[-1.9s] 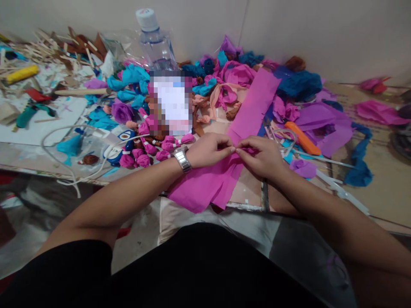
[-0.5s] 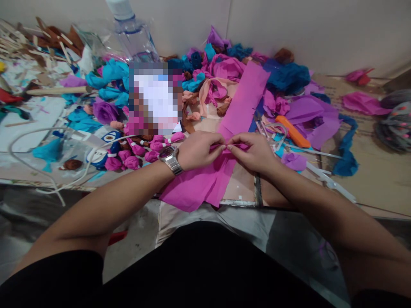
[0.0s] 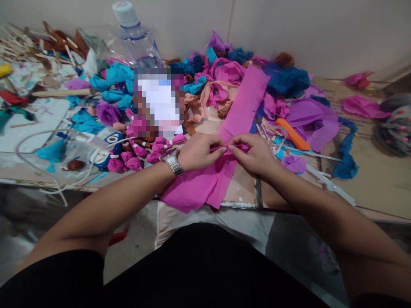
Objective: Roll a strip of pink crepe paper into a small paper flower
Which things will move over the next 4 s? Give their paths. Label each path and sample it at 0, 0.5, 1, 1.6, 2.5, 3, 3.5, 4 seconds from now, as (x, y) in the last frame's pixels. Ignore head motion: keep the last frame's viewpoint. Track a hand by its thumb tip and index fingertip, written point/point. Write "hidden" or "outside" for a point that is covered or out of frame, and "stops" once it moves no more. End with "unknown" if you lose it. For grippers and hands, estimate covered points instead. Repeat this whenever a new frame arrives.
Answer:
pink crepe paper strip: (191, 189) (191, 189) (192, 189) (198, 185) (151, 170) (159, 176) (138, 158) (134, 160)
left hand: (227, 149)/(223, 152) (229, 153)/(220, 157) (231, 153)/(223, 159) (226, 157)/(212, 160) (119, 166)/(127, 159) (216, 151)/(221, 136) (229, 145)/(220, 152) (225, 146)/(219, 152)
right hand: (230, 147)/(229, 149) (229, 148)/(228, 151) (231, 149)/(229, 152) (238, 135)/(240, 140) (238, 135)/(238, 137) (236, 141)/(234, 142) (233, 145)/(232, 147) (228, 147)/(227, 144)

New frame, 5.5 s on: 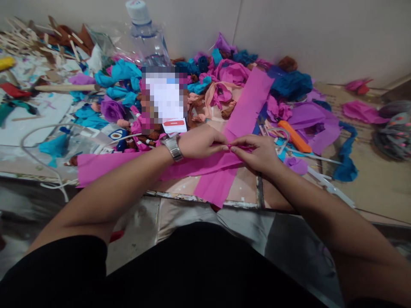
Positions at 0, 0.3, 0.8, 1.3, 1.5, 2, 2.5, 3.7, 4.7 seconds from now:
left hand: (229, 150)/(225, 152) (228, 148)/(223, 152) (220, 127)/(215, 131) (227, 150)/(223, 153) (228, 152)/(223, 155) (221, 140)/(226, 143) (220, 141)/(228, 142) (226, 153)/(223, 149) (228, 155)/(226, 149)

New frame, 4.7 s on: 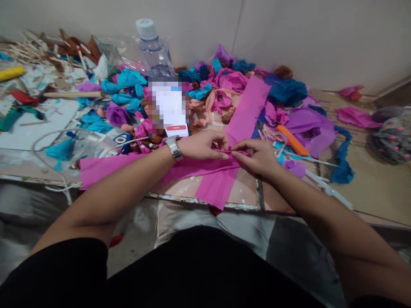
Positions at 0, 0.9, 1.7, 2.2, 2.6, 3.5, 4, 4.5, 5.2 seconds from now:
left hand: (228, 159)/(226, 153) (223, 154)/(224, 158) (216, 153)/(222, 158) (221, 150)/(229, 150) (219, 150)/(228, 149) (227, 149)/(216, 156) (228, 152)/(222, 158) (227, 152)/(224, 156) (228, 150)/(225, 155)

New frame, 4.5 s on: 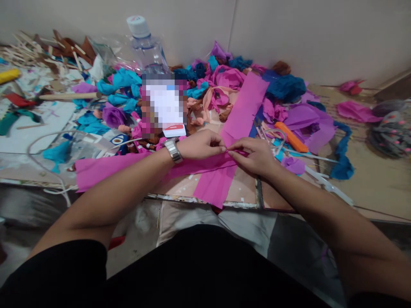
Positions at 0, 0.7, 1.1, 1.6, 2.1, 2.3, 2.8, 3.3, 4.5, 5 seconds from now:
left hand: (226, 150)/(222, 155) (226, 149)/(223, 153) (226, 147)/(224, 152) (228, 147)/(224, 152) (230, 148)/(226, 150) (230, 149)/(227, 151) (229, 149)/(226, 152) (230, 150)/(225, 154) (223, 147)/(224, 149) (217, 143)/(219, 145)
right hand: (230, 152)/(228, 151) (231, 151)/(228, 151) (231, 150)/(229, 150) (232, 150)/(230, 150) (231, 149)/(230, 150) (233, 150)/(232, 151) (233, 149)/(231, 150) (232, 149)/(231, 151) (236, 150)/(235, 150) (238, 148)/(237, 149)

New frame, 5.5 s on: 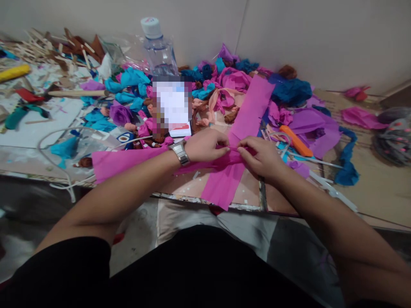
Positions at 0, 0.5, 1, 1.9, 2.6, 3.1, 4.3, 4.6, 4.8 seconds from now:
left hand: (229, 150)/(226, 153) (230, 154)/(226, 158) (226, 156)/(224, 159) (217, 149)/(223, 153) (230, 149)/(226, 154) (229, 150)/(227, 155) (232, 150)/(227, 155) stops

